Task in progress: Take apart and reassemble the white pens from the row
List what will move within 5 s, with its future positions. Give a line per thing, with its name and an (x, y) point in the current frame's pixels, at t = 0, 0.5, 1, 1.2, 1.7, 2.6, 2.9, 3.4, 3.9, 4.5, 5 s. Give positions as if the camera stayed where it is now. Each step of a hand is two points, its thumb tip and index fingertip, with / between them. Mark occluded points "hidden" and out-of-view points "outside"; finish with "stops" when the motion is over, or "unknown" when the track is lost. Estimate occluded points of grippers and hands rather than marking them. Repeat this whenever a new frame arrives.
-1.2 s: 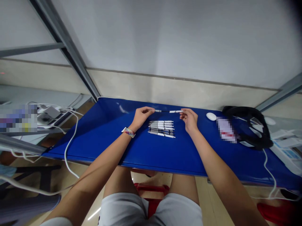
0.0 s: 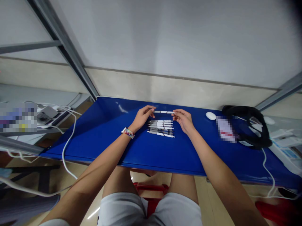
right hand: (174, 113)/(174, 112) (174, 113)/(174, 112) (174, 113)/(174, 112) (174, 113)/(173, 112) (174, 113)/(174, 112) (178, 110)/(177, 107) (178, 110)/(176, 107) (179, 110)/(178, 107) (180, 108)/(177, 107) (179, 110)/(176, 107) (179, 112)/(178, 109)

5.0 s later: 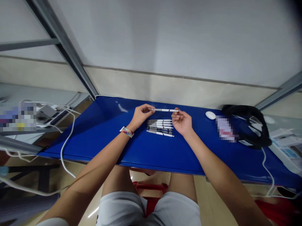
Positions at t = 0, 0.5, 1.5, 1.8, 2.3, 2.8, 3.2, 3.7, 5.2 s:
white pen with grey grip: (165, 110) (165, 110) (165, 110) (166, 110) (167, 110) (167, 110) (163, 111) (161, 118) (160, 119)
left hand: (156, 111)/(154, 109) (156, 112)/(154, 110) (156, 111)/(155, 110) (156, 112)/(155, 110) (157, 112)/(156, 110) (158, 113)/(156, 111) (155, 112)/(154, 111) (153, 118)/(155, 119) (153, 110)/(156, 112)
right hand: (178, 111)/(178, 108) (178, 111)/(178, 108) (179, 110)/(178, 106) (178, 110)/(178, 107) (178, 107)/(178, 107) (180, 104)/(179, 108) (172, 111)/(172, 110) (169, 117)/(167, 118) (169, 114)/(166, 112)

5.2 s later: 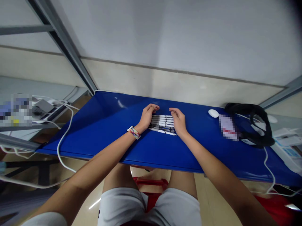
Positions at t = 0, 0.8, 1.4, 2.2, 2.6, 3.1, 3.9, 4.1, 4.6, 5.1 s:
white pen with grey grip: (162, 131) (162, 131) (160, 132) (159, 133) (165, 114) (165, 108) (164, 108) (165, 108) (164, 108) (167, 106)
left hand: (155, 106)/(158, 109) (155, 106)/(159, 110) (153, 105)/(156, 109) (153, 104)/(156, 109) (164, 113)/(164, 115) (158, 107)/(158, 106) (159, 109)/(158, 107) (158, 106)/(158, 109) (155, 103)/(153, 113) (153, 105)/(153, 104)
right hand: (172, 111)/(169, 110) (167, 116)/(165, 116) (155, 132)/(153, 133) (158, 132)/(154, 133) (165, 117)/(163, 115) (177, 109)/(175, 108) (174, 109)/(174, 108) (175, 109)/(175, 108) (176, 109)/(176, 107) (181, 107)/(181, 107)

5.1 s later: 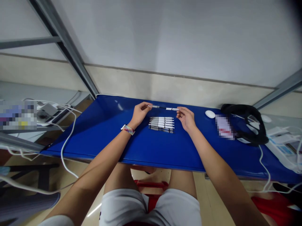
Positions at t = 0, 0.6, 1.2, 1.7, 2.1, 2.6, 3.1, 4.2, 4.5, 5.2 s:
left hand: (152, 107)/(152, 106) (152, 105)/(151, 110) (152, 104)/(151, 110) (155, 106)/(153, 112) (158, 111)/(155, 112) (156, 110)/(157, 106) (157, 111)/(157, 105) (158, 110)/(157, 108) stops
right hand: (179, 109)/(179, 108) (184, 109)/(183, 107) (184, 109)/(184, 107) (177, 110)/(177, 109) (174, 111)/(173, 110) (174, 111)/(173, 110) (173, 112)/(173, 110) (177, 108)/(175, 106) (180, 107)/(175, 105) (178, 106)/(178, 106)

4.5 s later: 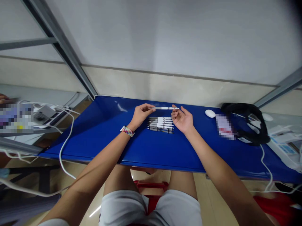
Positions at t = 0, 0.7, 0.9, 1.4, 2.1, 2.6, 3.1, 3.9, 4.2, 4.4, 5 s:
right hand: (179, 107)/(174, 105) (177, 106)/(177, 106) (178, 104)/(177, 106) (179, 104)/(177, 107) (179, 108)/(179, 106) (180, 108)/(179, 106) (181, 109)/(180, 106) (179, 109)/(180, 107) (181, 105)/(181, 105) (179, 106)/(180, 106) (179, 104)/(179, 106)

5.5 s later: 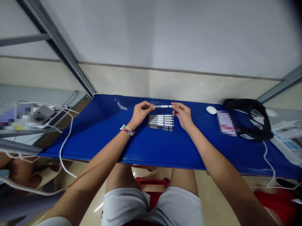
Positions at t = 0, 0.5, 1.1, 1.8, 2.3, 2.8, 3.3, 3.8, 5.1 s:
white pen with grey grip: (163, 106) (160, 112) (161, 113) stops
left hand: (156, 108)/(154, 107) (152, 109)/(154, 111) (150, 111)/(153, 114) (152, 107)/(155, 109) (154, 108)/(157, 112) (155, 109)/(158, 112) (154, 110)/(157, 114) (155, 110)/(158, 114) (144, 107)/(144, 101)
right hand: (173, 105)/(174, 103) (169, 113)/(168, 112) (171, 113)/(167, 114) (170, 111)/(167, 108) (167, 113)/(163, 111) (168, 113)/(164, 112) (167, 114)/(163, 114) (165, 115)/(162, 115) (176, 108)/(174, 104)

